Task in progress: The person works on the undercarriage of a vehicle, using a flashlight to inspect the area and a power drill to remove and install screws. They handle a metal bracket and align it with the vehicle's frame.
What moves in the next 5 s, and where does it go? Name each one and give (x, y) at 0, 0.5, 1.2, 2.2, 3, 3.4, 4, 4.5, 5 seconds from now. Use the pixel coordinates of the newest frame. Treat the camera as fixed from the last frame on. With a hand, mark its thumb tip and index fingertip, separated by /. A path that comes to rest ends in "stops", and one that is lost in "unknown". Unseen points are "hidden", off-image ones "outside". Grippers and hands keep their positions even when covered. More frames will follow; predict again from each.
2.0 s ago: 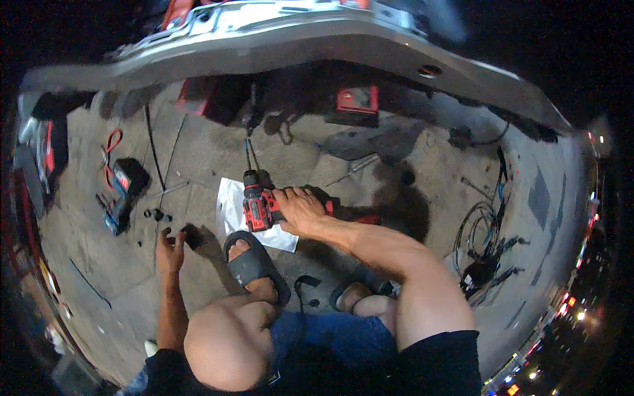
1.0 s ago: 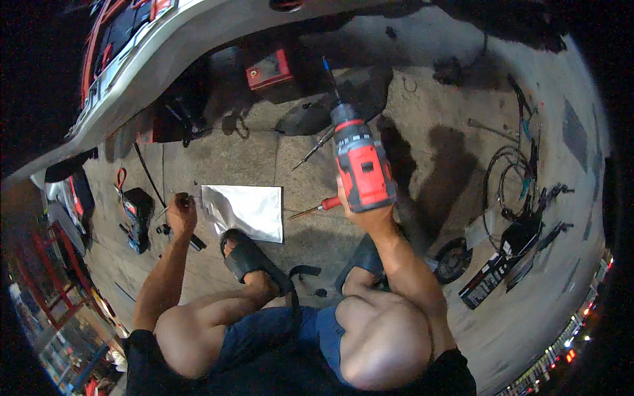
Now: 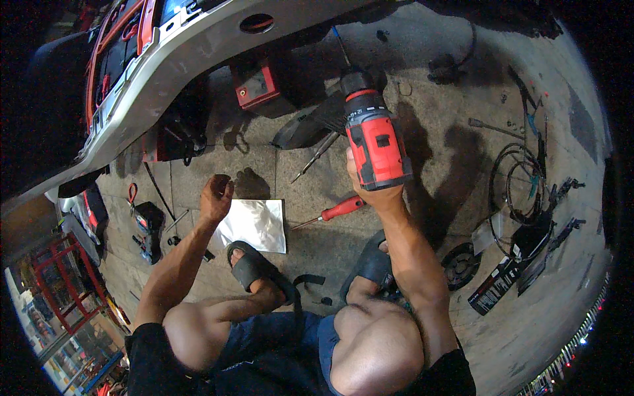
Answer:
red and black cordless drill: (374, 142) (373, 142) (359, 148) (357, 153) (350, 154) (355, 156) (387, 183) (399, 189) (424, 186)
left hand: (231, 184)/(227, 179) (233, 180)/(231, 175) (320, 38)/(331, 37) (316, 28)/(336, 33) (320, 30)/(332, 33) (324, 30)/(332, 33) (326, 29)/(332, 26) (326, 28)/(331, 18) (328, 22)/(336, 23)
right hand: (344, 153)/(352, 138) (351, 152)/(367, 120) (360, 154)/(380, 109) (353, 164)/(380, 111) (355, 177)/(374, 116) (354, 175)/(379, 116) (372, 187)/(398, 152) (397, 184)/(396, 165) (446, 187)/(417, 171)

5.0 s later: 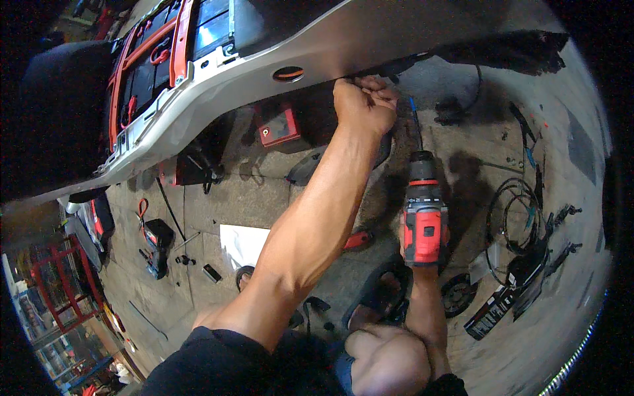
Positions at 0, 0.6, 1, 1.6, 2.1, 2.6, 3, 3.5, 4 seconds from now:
red and black cordless drill: (425, 225) (439, 221) (405, 226) (281, 211) (279, 213) (268, 215) (270, 215) (268, 218) (264, 217)
left hand: (348, 69)/(356, 72) (354, 69)/(363, 72) (290, 161)/(303, 162) (222, 132)/(244, 130) (224, 127)/(239, 127) (223, 124)/(237, 122) (227, 122)/(240, 125) (225, 123)/(238, 122) (232, 126)/(237, 126)
right hand: (445, 225)/(420, 211) (407, 219)/(412, 204) (376, 217)/(380, 202) (272, 216)/(275, 174) (273, 217)/(275, 177) (288, 195)/(267, 172) (273, 209)/(269, 173) (266, 214)/(269, 176) (265, 214)/(267, 178)

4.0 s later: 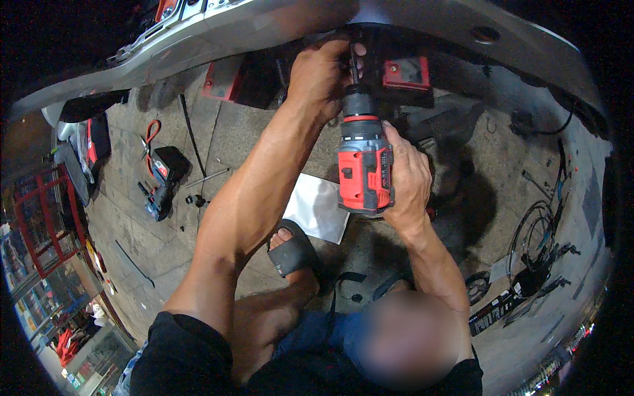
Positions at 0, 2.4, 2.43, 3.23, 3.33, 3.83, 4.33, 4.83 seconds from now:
red and black cordless drill: (365, 168) (380, 252) stops
left hand: (350, 45)/(356, 47) (348, 25)/(342, 32) (351, 24)/(346, 32) (352, 22)/(344, 31) (354, 24)/(344, 32) (337, 26)/(332, 31) (322, 29)/(326, 33) (316, 30)/(314, 32)
right hand: (365, 165)/(388, 123) (399, 230)/(403, 203) (412, 207)/(416, 183) (484, 60)/(483, 51) (483, 60)/(482, 52) (513, 67)/(504, 59) (523, 70)/(518, 77) (522, 71)/(512, 71)

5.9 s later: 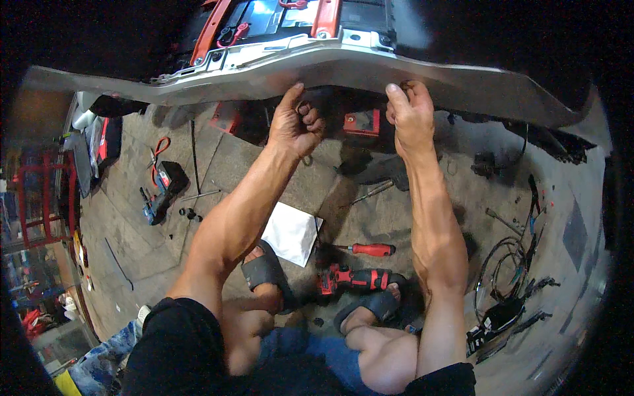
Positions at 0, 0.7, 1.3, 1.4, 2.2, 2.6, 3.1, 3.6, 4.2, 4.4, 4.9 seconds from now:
silver scooter side panel: (394, 73) (391, 74) (383, 73) (380, 73) (320, 71) (319, 71) (321, 75) (395, 80) (386, 75) (413, 70) (382, 51)
left hand: (299, 82)/(295, 100) (301, 91)/(295, 106) (250, 92)/(264, 117) (240, 95)/(264, 118) (236, 91)/(269, 111) (239, 92)/(281, 102) (243, 91)/(281, 99) (233, 93)/(257, 111) (236, 97)/(265, 109) (238, 96)/(270, 106) (238, 94)/(274, 104)
right hand: (389, 87)/(391, 74) (397, 89)/(401, 82) (400, 106)/(409, 88) (389, 118)/(396, 96) (255, 51)/(271, 46) (256, 46)/(272, 46) (255, 46)/(269, 49) (236, 93)/(256, 62) (254, 73)/(266, 62) (258, 63)/(267, 52) (251, 68)/(258, 58)

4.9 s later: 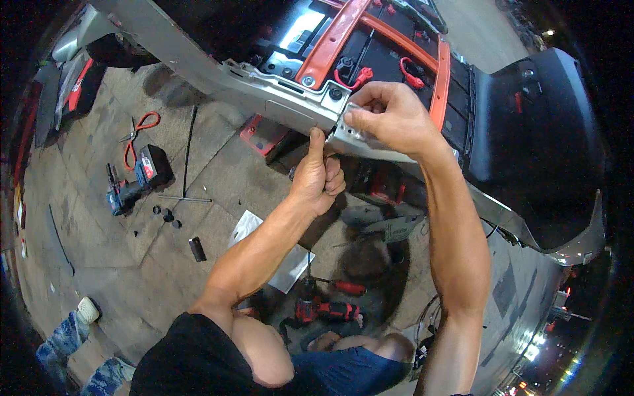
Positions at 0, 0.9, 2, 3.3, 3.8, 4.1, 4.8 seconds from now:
silver scooter side panel: (475, 196) (465, 193) (446, 186) (404, 175) (444, 178) (445, 178) (442, 174)
left hand: (310, 129)/(336, 152) (303, 133)/(328, 150) (311, 140)/(326, 160) (370, 153)/(360, 163) (365, 148)/(361, 158) (361, 152)/(351, 169) (360, 151)/(358, 157)
right hand: (349, 119)/(354, 107) (403, 188)/(424, 160) (370, 169)/(386, 133) (420, 159)/(430, 148) (382, 157)/(378, 163) (381, 154)/(377, 157) (376, 151)/(375, 139)

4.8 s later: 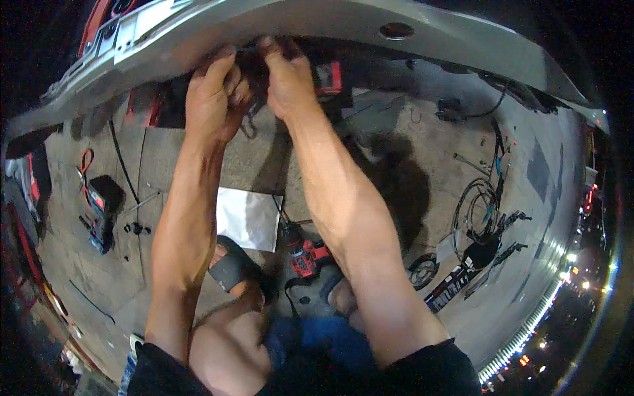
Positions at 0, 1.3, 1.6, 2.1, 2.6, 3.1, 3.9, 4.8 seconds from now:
silver scooter side panel: (376, 22) outside outside outside outside outside outside outside
left hand: (229, 52)/(231, 61) (195, 46)/(195, 63) (178, 46)/(180, 57) (174, 52)/(164, 75) (184, 52)/(172, 74) (177, 56)/(168, 82) (179, 56)/(171, 74) (188, 40)/(188, 55)
right hand: (260, 41)/(261, 30) (417, 69)/(411, 64) (447, 59)/(447, 50) (469, 50)/(459, 33) (475, 52)/(460, 46) (452, 52)/(445, 41) (406, 44)/(399, 41) (411, 45)/(406, 39)

